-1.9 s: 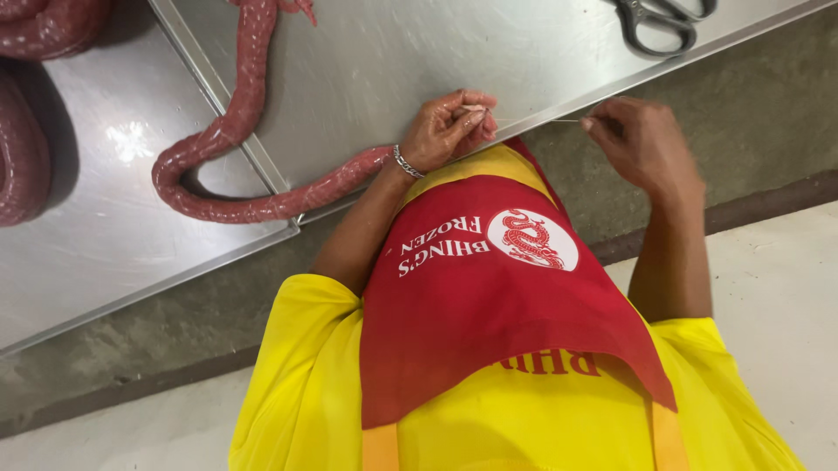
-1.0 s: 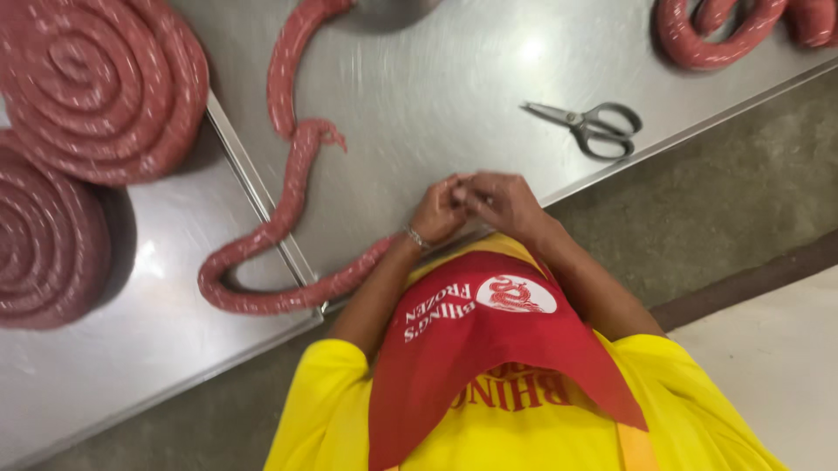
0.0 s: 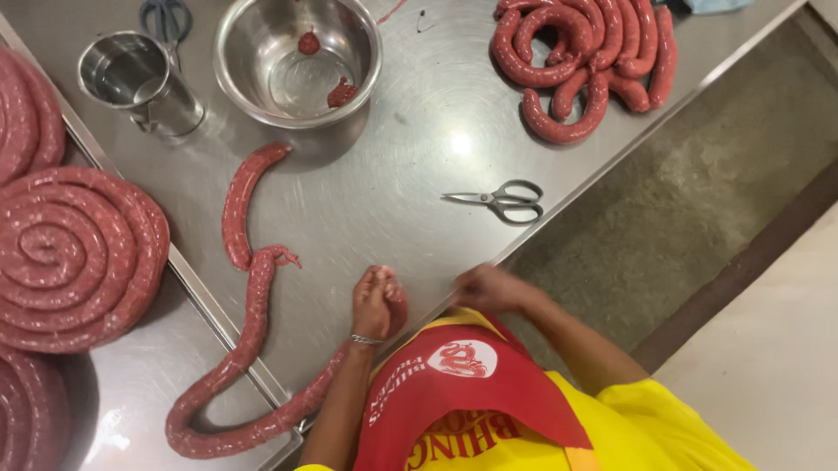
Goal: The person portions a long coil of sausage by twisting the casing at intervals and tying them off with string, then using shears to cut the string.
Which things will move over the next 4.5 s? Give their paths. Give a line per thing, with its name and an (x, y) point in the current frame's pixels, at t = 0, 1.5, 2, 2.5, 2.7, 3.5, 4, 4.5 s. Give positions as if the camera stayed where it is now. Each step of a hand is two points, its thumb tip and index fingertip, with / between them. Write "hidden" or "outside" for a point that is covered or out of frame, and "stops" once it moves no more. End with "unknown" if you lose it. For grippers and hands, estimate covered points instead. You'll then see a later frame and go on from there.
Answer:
long uncoiled sausage: (199, 445) (209, 467) (238, 467) (253, 447) (254, 445) (234, 448) (243, 445) (243, 445)
black-handled shears: (495, 200) (495, 200) (503, 208) (489, 261) (443, 280) (488, 216) (504, 191) (504, 191)
thin white string: hidden hidden (371, 254) (368, 246) (372, 242) (368, 250) (416, 267) (421, 274)
left hand: (383, 272)/(390, 275) (397, 246)/(403, 244) (370, 235)/(377, 230) (376, 207)/(381, 206) (387, 207)/(391, 205) (371, 247)/(374, 240) (413, 273)/(419, 264) (415, 283)/(418, 276)
right hand: (461, 295)/(465, 293) (555, 209)/(567, 185) (532, 219)/(524, 203) (504, 273)/(511, 249) (466, 303)/(480, 266) (495, 236)/(504, 221) (425, 269)/(421, 265) (415, 281)/(399, 273)

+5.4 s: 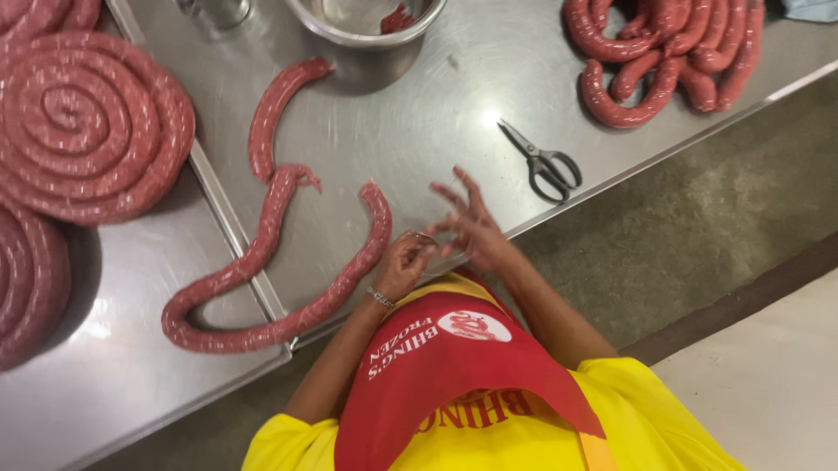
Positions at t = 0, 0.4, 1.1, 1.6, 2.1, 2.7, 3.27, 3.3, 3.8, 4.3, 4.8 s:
long uncoiled sausage: (209, 341) (200, 339) (225, 314) (315, 279) (342, 289) (345, 268) (343, 268) (343, 267) (360, 269) (366, 263) (344, 278)
thin white string: (427, 237) (505, 178) (517, 166) (517, 166) (517, 166) (509, 181) (543, 141) (545, 143) (553, 175) (541, 179) (608, 114)
left hand: (430, 250)/(434, 246) (378, 274)/(346, 254) (351, 294)/(321, 287) (410, 245)/(396, 245) (396, 274)/(367, 267) (395, 253)/(370, 222) (399, 247)/(392, 239) (400, 246)/(393, 235) (431, 229)/(420, 208) (438, 228)/(421, 207) (443, 200)/(433, 198)
right hand: (456, 212)/(456, 178) (523, 124)/(530, 116) (384, 229)/(388, 224) (420, 248)/(401, 224) (421, 229)/(419, 207) (521, 126)/(535, 133) (573, 105)/(571, 113) (577, 105)/(577, 112) (582, 121)/(586, 123) (572, 141)/(577, 149) (601, 121)/(615, 104)

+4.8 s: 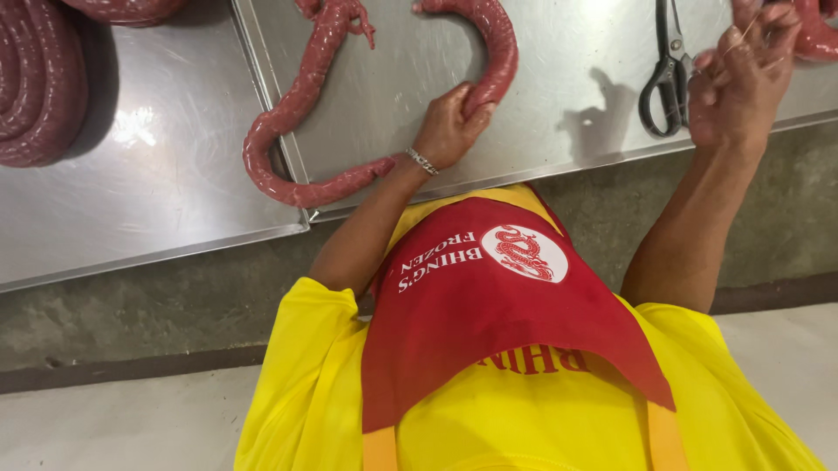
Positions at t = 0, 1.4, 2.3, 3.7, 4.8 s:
long uncoiled sausage: (347, 183) (379, 153) (413, 175) (432, 169) (435, 170)
thin white string: (746, 33) hidden (553, 89) (554, 95) (660, 219)
left hand: (490, 106)/(478, 101) (459, 49)/(475, 75) (442, 12)/(458, 39) (443, 41)/(462, 79) (457, 66)/(455, 90)
right hand: (730, 41)/(762, 19) (526, 21)/outside (440, 142)/(441, 136) (664, 121)/(645, 131) (728, 253)/(728, 254)

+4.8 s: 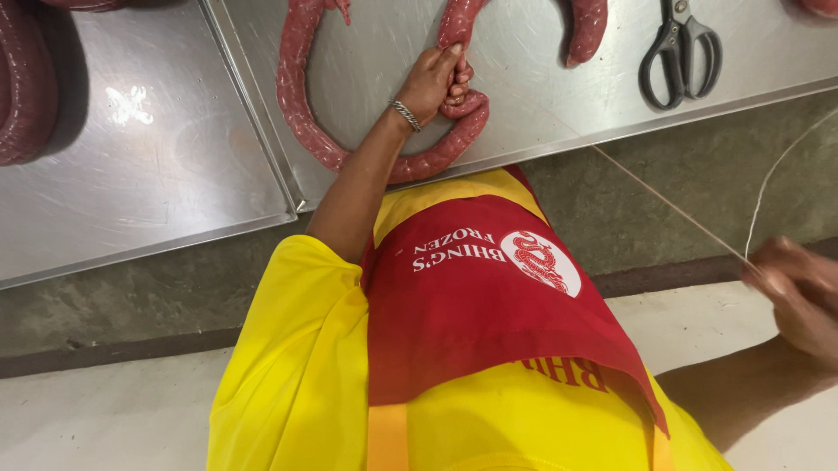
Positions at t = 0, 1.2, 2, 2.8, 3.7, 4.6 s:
long uncoiled sausage: (439, 157) (448, 164) (445, 164) (442, 158) (444, 160) (443, 174)
thin white string: (674, 209) (541, 83) (491, 84) (589, 158) (570, 89) (595, 166)
left hand: (461, 45)/(459, 72) (465, 65)/(472, 80) (453, 52)/(459, 67) (451, 56)/(455, 72) (453, 71)/(465, 82) (448, 70)/(457, 90)
right hand: (744, 244)/(743, 244) (479, 112)/(460, 67) (526, 96)/(541, 63) (614, 191)/(616, 203) (477, 95)/(452, 37) (662, 183)/(653, 187)

